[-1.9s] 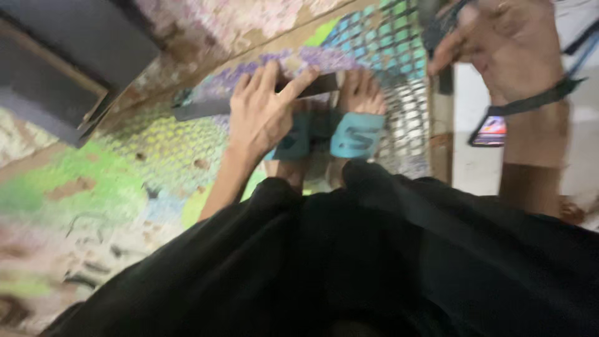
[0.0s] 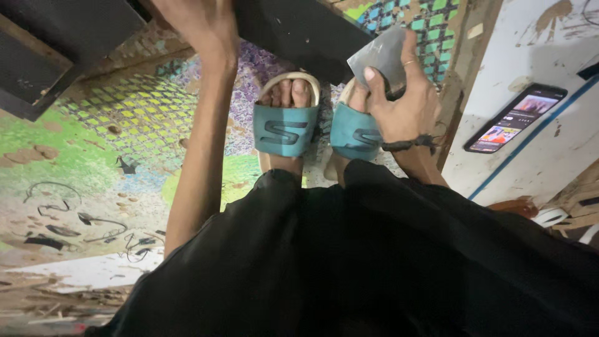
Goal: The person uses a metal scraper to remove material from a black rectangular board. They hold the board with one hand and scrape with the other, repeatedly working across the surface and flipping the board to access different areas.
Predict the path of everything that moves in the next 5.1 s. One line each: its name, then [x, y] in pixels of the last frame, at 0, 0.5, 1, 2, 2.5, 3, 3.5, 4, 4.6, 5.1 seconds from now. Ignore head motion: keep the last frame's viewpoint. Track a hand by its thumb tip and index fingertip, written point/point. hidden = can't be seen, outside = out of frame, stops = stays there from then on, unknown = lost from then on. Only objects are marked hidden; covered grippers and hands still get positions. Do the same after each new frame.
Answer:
metal scraper with black handle: [386, 64] outside outside [509, 26] [413, 65] [413, 31] [410, 31] [390, 26] [398, 38] [417, 31]
black rectangular board: [285, 28] [279, 13] outside [270, 4] [270, 10] [270, 17] [271, 33] [270, 9] [271, 22] [262, 22]
right hand: [366, 73]/[410, 28] [337, 15]/outside outside outside [451, 32]/[398, 71] outside/[392, 33] outside/[399, 33] outside/[364, 14] outside/[384, 35] outside/[409, 17]

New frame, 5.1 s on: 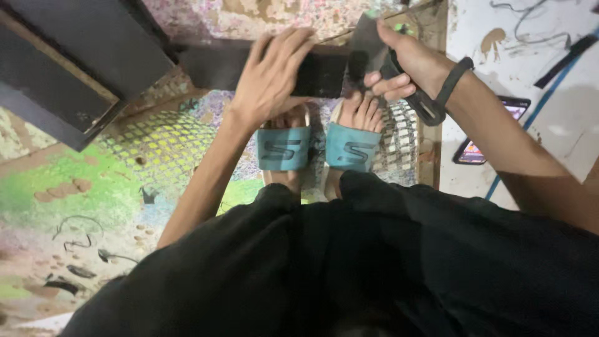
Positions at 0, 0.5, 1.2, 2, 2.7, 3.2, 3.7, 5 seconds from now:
metal scraper with black handle: [384, 62] [397, 25] [377, 73] [305, 39] [342, 24] [348, 40] [353, 43] [351, 50]
black rectangular board: [262, 67] [271, 54] [267, 56] [262, 58] [236, 41] [256, 42] [245, 14] [247, 27]
left hand: [306, 102]/[306, 37] [307, 89]/[318, 27] unknown
right hand: [386, 19]/[376, 53] [414, 27]/[413, 51] [359, 83]/[381, 39] [290, 54]/[284, 18] [288, 47]/outside [324, 53]/[383, 15] [328, 48]/[390, 10] [319, 51]/[389, 10]

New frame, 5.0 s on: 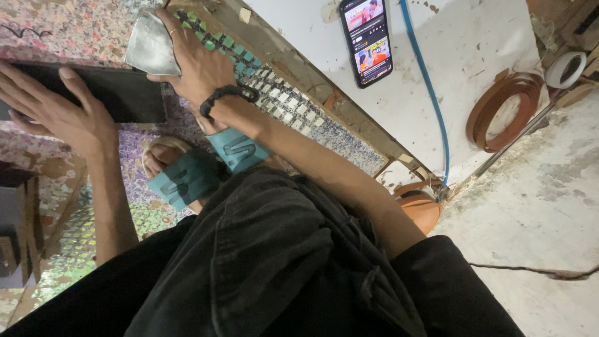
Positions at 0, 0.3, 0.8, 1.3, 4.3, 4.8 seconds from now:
black rectangular board: [77, 92] [78, 93] [76, 92] [60, 93] outside outside
left hand: [68, 78]/[2, 66] [67, 74]/outside [60, 64]/outside [67, 52]/outside outside unknown

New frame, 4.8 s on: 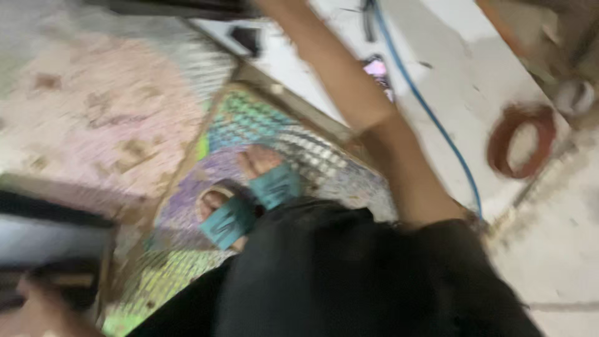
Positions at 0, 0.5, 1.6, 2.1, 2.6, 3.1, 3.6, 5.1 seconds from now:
metal scraper with black handle: hidden hidden [208, 143] [220, 147] [238, 135] [255, 119] [264, 128] [295, 104]
black rectangular board: hidden hidden [162, 173] [161, 175] [191, 163] [203, 158] [208, 167] [206, 169]

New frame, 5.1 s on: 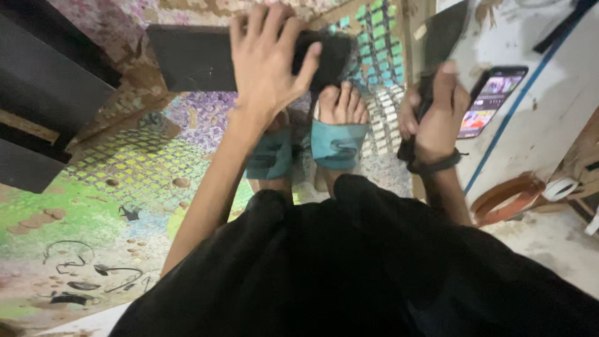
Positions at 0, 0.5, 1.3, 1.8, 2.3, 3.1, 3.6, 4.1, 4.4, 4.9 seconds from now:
metal scraper with black handle: [432, 70] [403, 99] [375, 52] [370, 54] [312, 24] outside [405, 13] [388, 74] [347, 76] [350, 71]
black rectangular board: [251, 60] [223, 56] [250, 58] [249, 59] [251, 58] [261, 42] [147, 61] [190, 22] [233, 64] [233, 69]
left hand: [313, 46]/[302, 25] [346, 66]/[337, 47] unknown
right hand: [449, 62]/[420, 81] [415, 81]/[421, 55] [355, 71]/[394, 18] [349, 68]/[374, 14] [295, 44]/outside [318, 20]/outside [370, 29]/outside [438, 47]/[373, 65] [370, 46]/[331, 90] [351, 35]/[343, 94]

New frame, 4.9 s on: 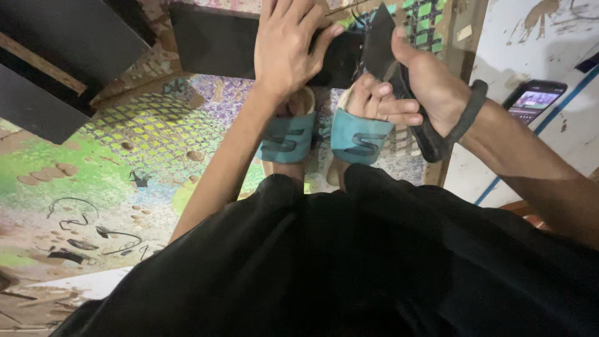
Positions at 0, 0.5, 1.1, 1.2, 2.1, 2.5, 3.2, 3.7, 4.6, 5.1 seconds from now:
metal scraper with black handle: [389, 66] [373, 47] [451, 54] [461, 40] [385, 46] [387, 41] outside outside outside outside
black rectangular board: [267, 49] [269, 42] [263, 35] [263, 33] [267, 45] [268, 49] [271, 57] [285, 26] outside outside
left hand: [335, 29]/[327, 20] [334, 16]/[322, 5] [361, 22]/outside [362, 13]/outside [215, 30]/[165, 17] [202, 43]/[179, 30] [208, 38]/[197, 37] [271, 44]/outside outside outside
right hand: [397, 28]/[378, 89] outside/[359, 30] [495, 16]/[437, 76] [466, 9]/[443, 40] [363, 60]/[389, 3] [367, 57]/outside unknown

